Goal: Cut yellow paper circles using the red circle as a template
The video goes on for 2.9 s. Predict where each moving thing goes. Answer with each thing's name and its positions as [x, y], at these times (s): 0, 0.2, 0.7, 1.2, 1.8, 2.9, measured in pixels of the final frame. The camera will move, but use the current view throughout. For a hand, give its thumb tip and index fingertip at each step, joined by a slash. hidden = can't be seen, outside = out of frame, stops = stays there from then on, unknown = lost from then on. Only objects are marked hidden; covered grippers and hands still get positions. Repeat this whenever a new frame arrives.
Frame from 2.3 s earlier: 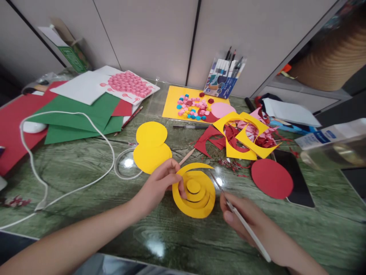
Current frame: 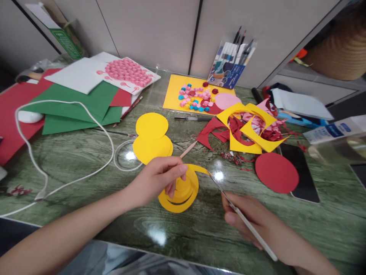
yellow paper spiral: [180, 189] [179, 188] [173, 186] [171, 193] [166, 199] [175, 195]
white-handled scissors: [234, 208] [235, 209] [234, 212] [232, 216] [233, 223] [237, 217]
left hand: [188, 168]/[185, 181] [186, 166]/[188, 178] [186, 169]/[187, 180] [186, 173]/[185, 183] [185, 183]/[184, 193] [188, 171]/[189, 182]
right hand: [220, 215]/[235, 224] [223, 216]/[236, 224] [222, 221]/[240, 230] [221, 225]/[237, 233] [224, 240]/[238, 243] [233, 224]/[235, 233]

